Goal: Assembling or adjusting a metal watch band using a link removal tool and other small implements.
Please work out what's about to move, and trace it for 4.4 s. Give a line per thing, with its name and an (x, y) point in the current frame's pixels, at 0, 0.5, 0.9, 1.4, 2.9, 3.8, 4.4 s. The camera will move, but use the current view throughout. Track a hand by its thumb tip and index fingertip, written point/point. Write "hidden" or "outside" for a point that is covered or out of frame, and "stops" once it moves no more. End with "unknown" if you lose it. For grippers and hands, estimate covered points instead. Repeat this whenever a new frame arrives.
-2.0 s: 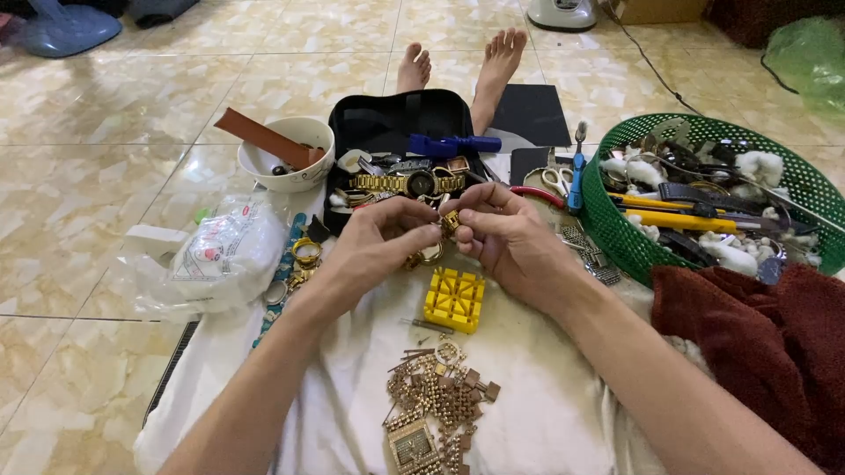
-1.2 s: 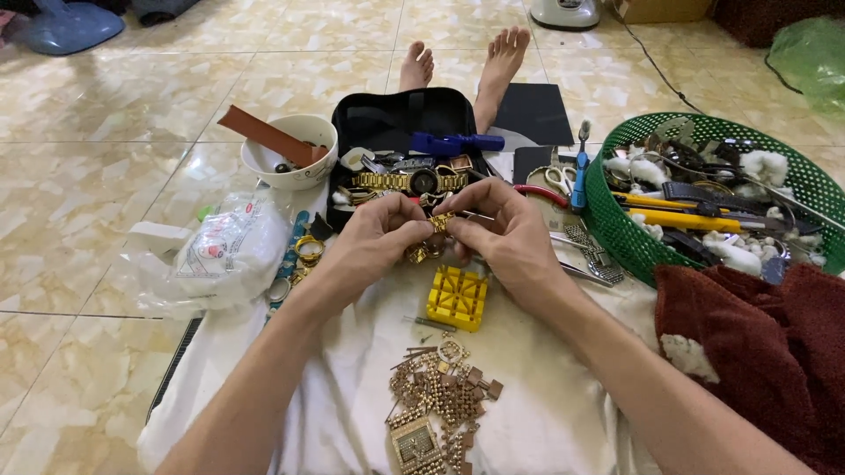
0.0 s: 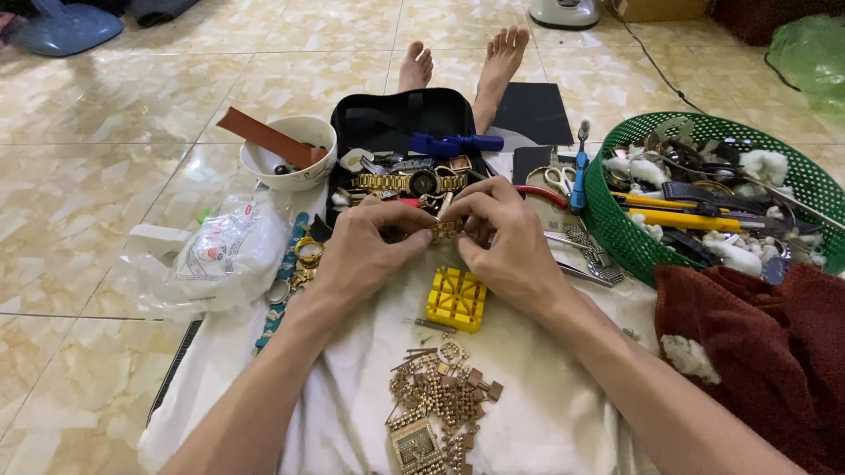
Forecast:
yellow watch band holder block: (456, 298) (456, 298) (442, 273) stops
left hand: (426, 239)/(434, 224) (429, 254)/(442, 241) (423, 247)/(433, 234) (425, 247)/(431, 233) (430, 239)/(438, 227) (436, 244)/(437, 234) (436, 250)/(437, 239)
right hand: (461, 237)/(444, 220) (464, 280)/(455, 247) (433, 310)/(459, 233) (435, 308)/(440, 236) (463, 249)/(447, 232) (466, 233)/(451, 231) (464, 238)/(447, 232)

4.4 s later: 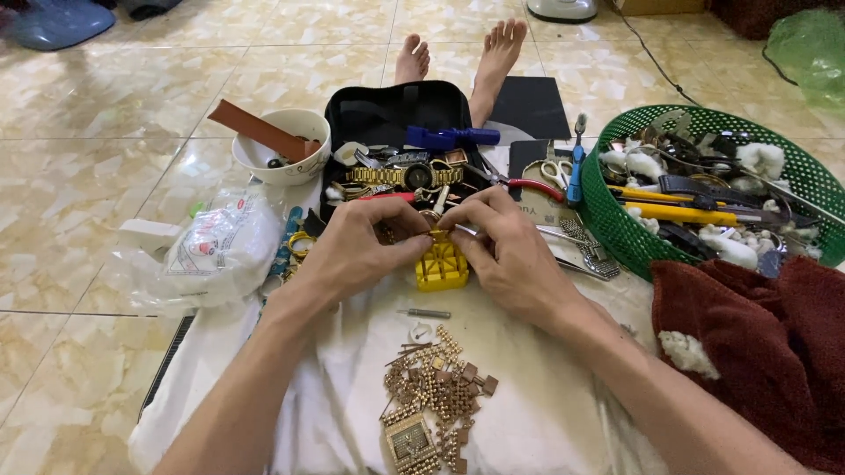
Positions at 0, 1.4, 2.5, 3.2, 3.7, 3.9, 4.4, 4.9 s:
right hand: (459, 232)/(441, 226) (455, 278)/(449, 233) (460, 246)/(445, 236) (454, 243)/(442, 240) (454, 241)/(437, 239) (456, 240)/(439, 239) (454, 243)/(431, 239) (455, 243)/(432, 243)

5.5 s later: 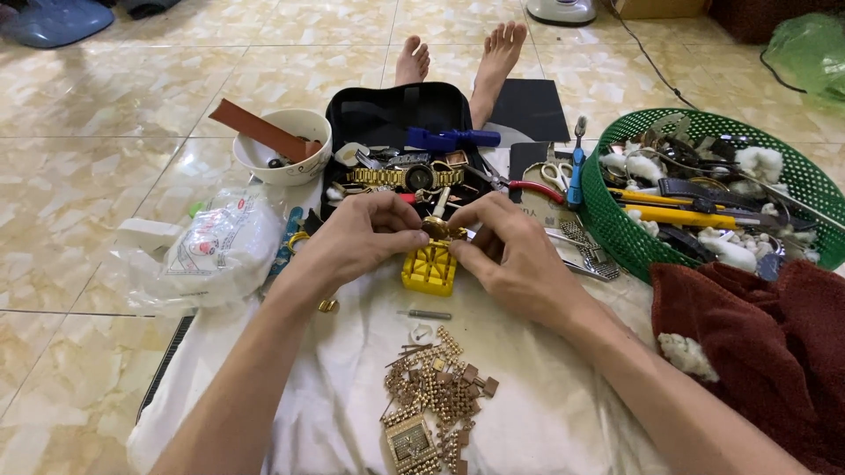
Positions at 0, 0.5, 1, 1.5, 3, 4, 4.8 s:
gold metal-band watch: (437, 230) (434, 225) (439, 229) (437, 227) (452, 239) (455, 228) (456, 227)
yellow watch band holder block: (429, 268) (435, 260) (432, 258) (443, 260) stops
small metal pin punch: (428, 314) (428, 314) (427, 314) (462, 233) (427, 197) (444, 222) (443, 219)
small watchmaker's hammer: (442, 202) (442, 202) (442, 202) (442, 202) hidden (503, 181) (495, 200)
left hand: (426, 242)/(424, 227) (423, 228)/(429, 221) (431, 294)/(434, 234) (435, 290)/(438, 238) (458, 232)/(450, 217) (447, 237)/(446, 221) (446, 235)/(448, 221)
right hand: (457, 248)/(447, 231) (429, 287)/(432, 239) (443, 323)/(445, 319) (480, 237)/(463, 218) (447, 219)/(437, 196) (533, 200)/(525, 201) (536, 209)/(523, 209)

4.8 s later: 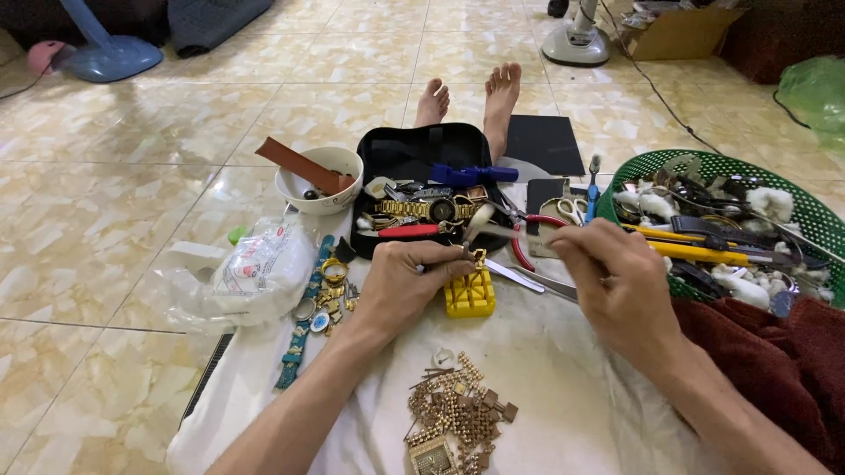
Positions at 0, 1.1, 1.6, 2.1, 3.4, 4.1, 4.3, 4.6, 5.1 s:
small watchmaker's hammer: (515, 235) (510, 239) (510, 239) (513, 239) (481, 240) stops
right hand: (553, 244)/(542, 244) (545, 245)/(536, 245) (547, 241)/(544, 247) (552, 243)/(543, 245) (471, 313)/(473, 251) (468, 315)/(469, 257) (476, 317)/(473, 261) (476, 319)/(471, 256) (471, 314)/(464, 255)

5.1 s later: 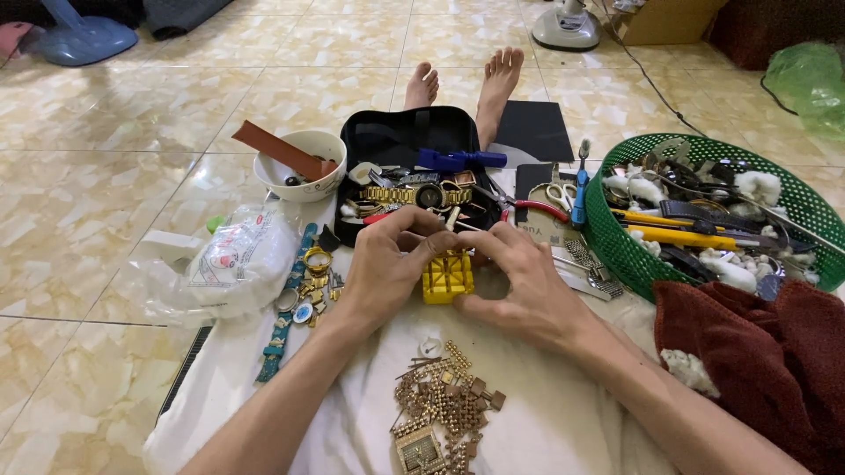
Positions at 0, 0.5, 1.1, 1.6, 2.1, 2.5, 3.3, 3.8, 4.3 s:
gold metal-band watch: (459, 248) (453, 244) (451, 243) (455, 243) (455, 242) (457, 250) (449, 246) (449, 245) (444, 257)
yellow watch band holder block: (448, 277) (447, 276) (445, 277) (448, 278) (441, 279) (440, 281) (415, 281) (413, 278) (395, 265)
small metal pin punch: (445, 227) (439, 222) (437, 226) (437, 226) (438, 225) (444, 231) (419, 228) hidden hidden
left hand: (455, 236)/(448, 231) (435, 234)/(444, 209) (429, 230)/(441, 226) (441, 233)/(447, 236) (433, 225)/(440, 226) (447, 233)/(449, 229) (410, 211)/(421, 214) (391, 203)/(403, 203) (340, 198)/(356, 193)
right hand: (457, 302)/(450, 242) (487, 265)/(459, 248) (475, 258)/(454, 247) (474, 253)/(457, 248) (480, 252)/(465, 245) (475, 262)/(466, 261) (470, 261)/(457, 252) (472, 260)/(460, 248) (459, 283)/(450, 278)

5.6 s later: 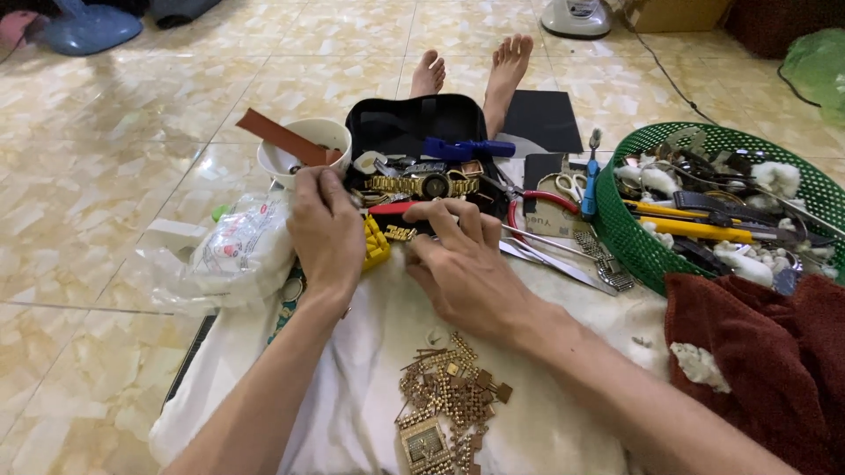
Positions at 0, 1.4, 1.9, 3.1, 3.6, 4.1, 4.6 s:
gold metal-band watch: (407, 236) (472, 244) (468, 248) (434, 267) (452, 267) (481, 281) (484, 249)
yellow watch band holder block: (372, 243) (352, 242) (352, 242) (352, 242) (366, 239) (381, 237) (442, 248)
left hand: (324, 178)/(339, 177) (464, 284)/(464, 264) (467, 267)/(462, 259) (406, 165)/(418, 186) (403, 221)/(427, 198) (404, 270)/(391, 213) (457, 275)/(440, 220)
right hand: (409, 270)/(415, 270) (481, 239)/(482, 233) (476, 241)/(484, 244) (408, 297)/(407, 281) (454, 269)/(449, 259) (469, 251)/(468, 250) (471, 218)/(472, 228)

